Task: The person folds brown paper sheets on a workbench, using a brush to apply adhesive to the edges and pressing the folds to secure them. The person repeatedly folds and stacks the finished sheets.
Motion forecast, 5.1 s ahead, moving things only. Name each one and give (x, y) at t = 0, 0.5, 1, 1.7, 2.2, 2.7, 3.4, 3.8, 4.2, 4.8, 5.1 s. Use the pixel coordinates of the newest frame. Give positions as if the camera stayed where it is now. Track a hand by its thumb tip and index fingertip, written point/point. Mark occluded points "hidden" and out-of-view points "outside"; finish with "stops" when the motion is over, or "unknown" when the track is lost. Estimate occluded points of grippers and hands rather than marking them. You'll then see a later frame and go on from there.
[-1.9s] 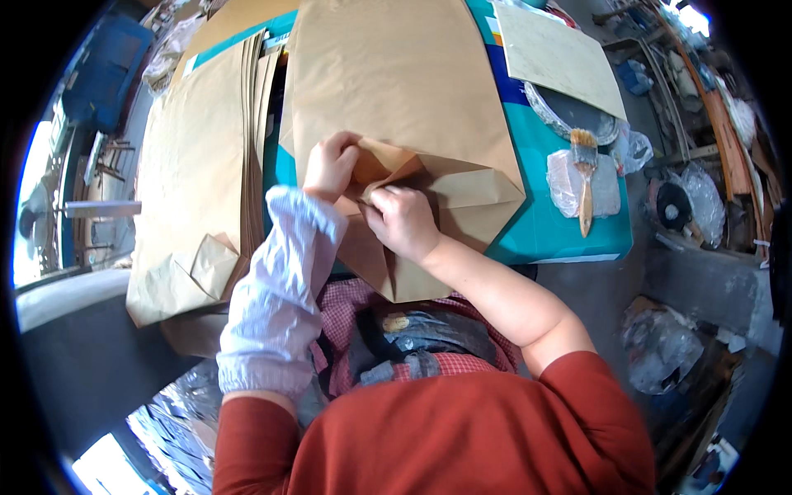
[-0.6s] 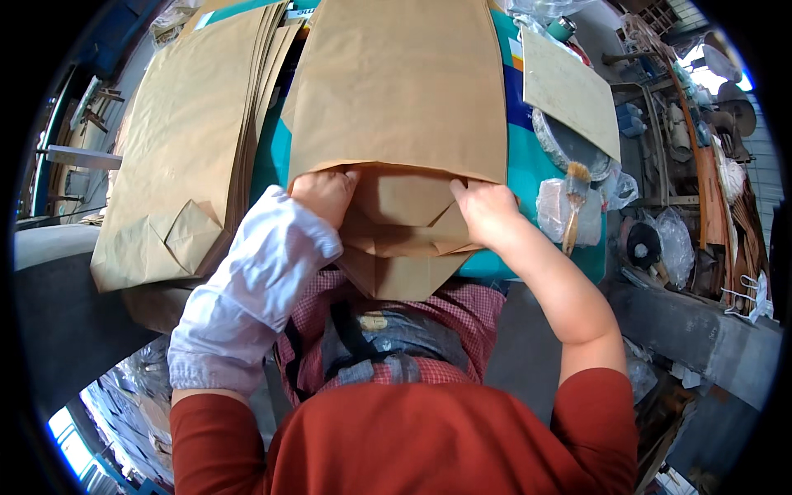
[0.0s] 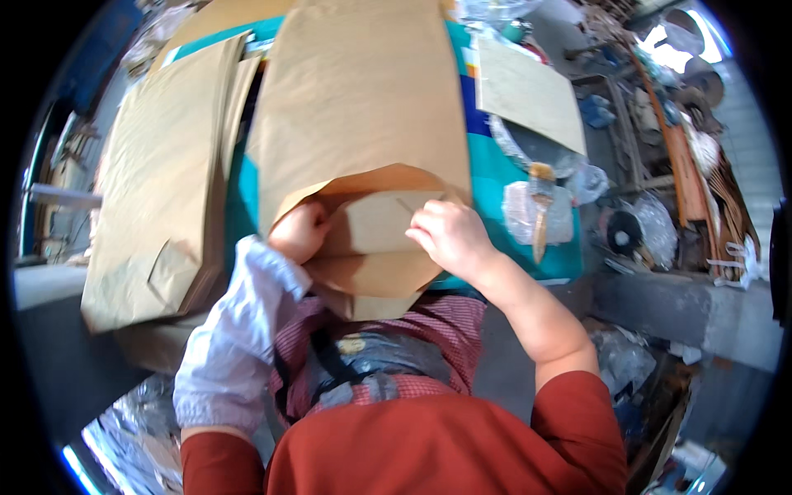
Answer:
brown paper bag: (364, 142) (370, 140) (368, 142) (351, 162) (350, 167) (354, 164) (360, 162) (354, 163) (353, 160) (357, 146) (356, 150)
wooden-handled glue brush: (541, 207) (571, 169) (554, 176) (367, 222) (437, 218) (367, 234) (366, 229) (444, 232) (397, 166) (380, 161) (427, 267)
left hand: (328, 232)/(319, 225) (323, 272)/(316, 226) (333, 286)/(313, 203) (337, 281)/(322, 180) (344, 275)/(333, 189) (327, 271)/(315, 235) (333, 210)/(320, 205) (330, 210)/(327, 208) (344, 220)/(344, 216) (338, 213)/(330, 176) (338, 214)/(333, 176)
right hand: (425, 227)/(429, 225) (562, 171)/(565, 165) (552, 183)/(552, 167) (363, 214)/(361, 217) (430, 214)/(432, 216) (374, 244)/(361, 230) (360, 223)/(360, 225) (445, 218)/(443, 216) (437, 177)/(411, 167) (412, 167)/(387, 162) (426, 269)/(419, 260)

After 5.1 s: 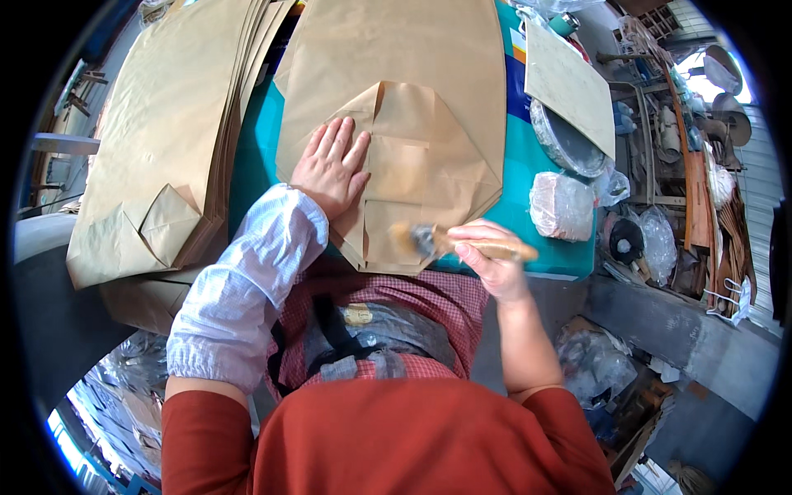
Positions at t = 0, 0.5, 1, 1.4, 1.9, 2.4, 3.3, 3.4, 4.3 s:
brown paper bag: (394, 109) (394, 113) (392, 115) (395, 125) (395, 107) (392, 86) (397, 91) (396, 94) (396, 115)
wooden-handled glue brush: (455, 244) (418, 282) (395, 283) (423, 290) (467, 135) (384, 115) (568, 202) stops
left hand: (363, 173)/(364, 132) (363, 162)/(365, 129) (361, 155)/(365, 135) (357, 151)/(361, 133) (348, 170)/(362, 148) (351, 173)/(350, 158) (329, 142)/(335, 113) (322, 149)/(334, 130) (314, 205)/(339, 184)
right hand: (454, 246)/(448, 236) (416, 294)/(412, 279) (400, 299)/(389, 287) (420, 297)/(420, 282) (461, 129)/(461, 127) (380, 111)/(381, 107) (455, 168)/(463, 144) (451, 165)/(451, 154) (474, 215)/(468, 223)

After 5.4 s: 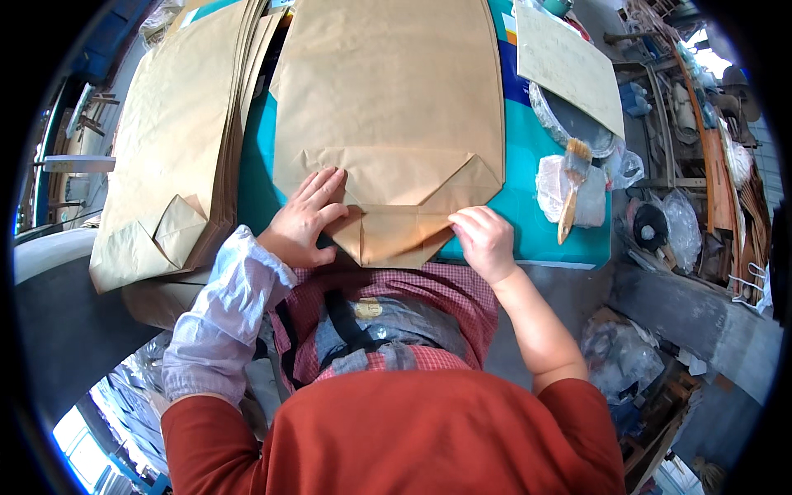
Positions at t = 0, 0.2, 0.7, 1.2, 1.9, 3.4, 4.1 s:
brown paper bag: (390, 114) (389, 109) (389, 111) (394, 96) (122, 139) (168, 123) (168, 123)
brown paper bag: hidden hidden hidden hidden (382, 68) (395, 93) (392, 89)
left hand: (327, 238)/(343, 211) (336, 195)/(330, 190) (368, 152)/(337, 152) (374, 209)/(361, 147) (143, 221)/(138, 198) (378, 212)/(376, 158) (375, 139)/(354, 113)
right hand: (451, 228)/(454, 215) (446, 195)/(454, 196) (424, 162)/(449, 169) (400, 208)/(424, 155) (427, 178)/(426, 164) (402, 210)/(404, 158) (459, 149)/(457, 136)

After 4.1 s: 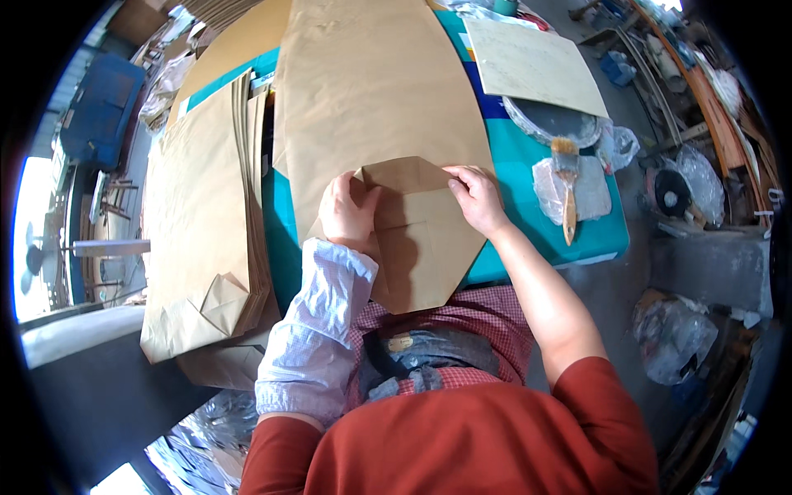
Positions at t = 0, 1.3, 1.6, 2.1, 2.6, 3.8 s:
brown paper bag: (377, 142) (375, 99) (379, 95) (372, 93) (386, 113) (381, 133)
wooden-handled glue brush: (568, 186) (568, 186) (568, 186) (568, 186) (564, 188) (591, 120)
left hand: (375, 191)/(351, 172) (364, 183)/(366, 172) (368, 227)/(372, 210) (358, 256)/(365, 221) (372, 267)/(361, 224) (379, 275)/(349, 187)
right hand: (452, 181)/(447, 169) (426, 261)/(435, 236) (432, 218)/(425, 206) (442, 220)/(441, 216) (574, 208)/(560, 188) (623, 117)/(608, 115)

